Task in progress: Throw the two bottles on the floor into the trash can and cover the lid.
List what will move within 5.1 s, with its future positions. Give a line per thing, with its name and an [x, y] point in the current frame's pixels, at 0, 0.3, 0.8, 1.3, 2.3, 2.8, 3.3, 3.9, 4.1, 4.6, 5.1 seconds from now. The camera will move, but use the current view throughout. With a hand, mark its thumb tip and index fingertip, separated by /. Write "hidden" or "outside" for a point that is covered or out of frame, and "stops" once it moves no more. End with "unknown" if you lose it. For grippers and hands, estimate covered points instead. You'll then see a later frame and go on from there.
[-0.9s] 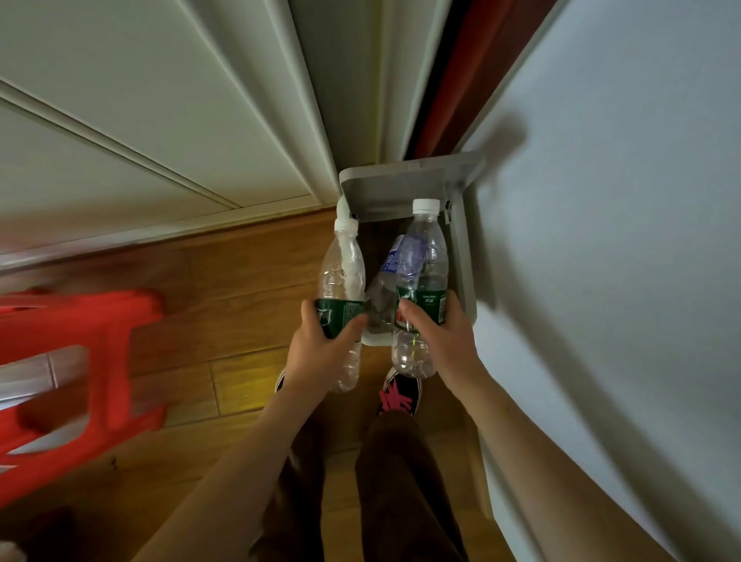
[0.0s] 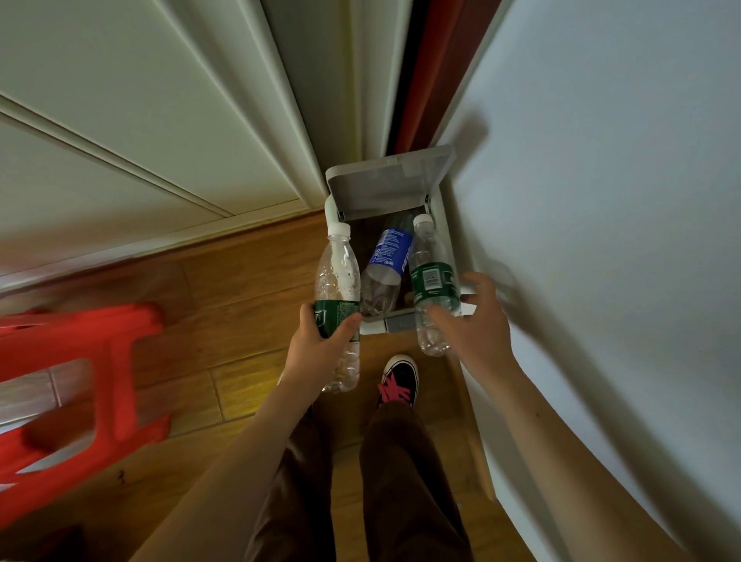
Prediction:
clear plastic bottle with green label: [433, 285] [422, 290] [385, 253] stops
clear plastic bottle with green label: [338, 307] [340, 307] [347, 312] [380, 283] [387, 273] [411, 255] [413, 258] [413, 255] [413, 253] [418, 257] [420, 265]
left hand: [358, 313]/[332, 307] [359, 313]/[334, 305] [367, 320]/[338, 313] [387, 298]/[360, 285] [396, 303]/[360, 261] [431, 277]/[388, 245] [433, 295]/[391, 246] [433, 297]/[391, 256] [432, 290]/[393, 249] [431, 292]/[408, 256] [390, 268]/[383, 252]
right hand: [428, 304]/[461, 271] [419, 306]/[440, 282] [426, 308]/[439, 282] [435, 291]/[447, 263] [449, 294]/[453, 264] stops

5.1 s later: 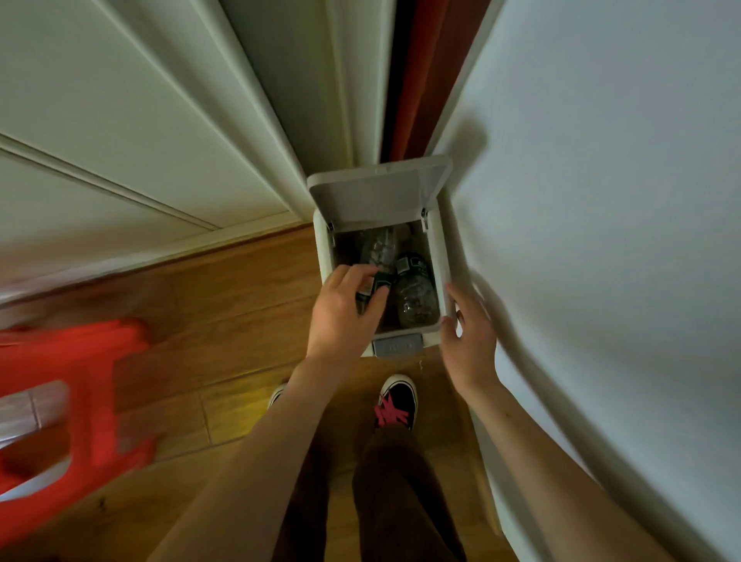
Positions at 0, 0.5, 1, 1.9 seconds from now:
gray trash can lid: [379, 193] [385, 203] [386, 266] [386, 267]
left hand: [381, 287]/[373, 268] [341, 184]/[360, 192] [372, 334]/[370, 293] [366, 327]/[367, 286]
right hand: [445, 316]/[449, 282] [458, 300]/[450, 283] [437, 302]/[447, 285] [430, 317]/[452, 286]

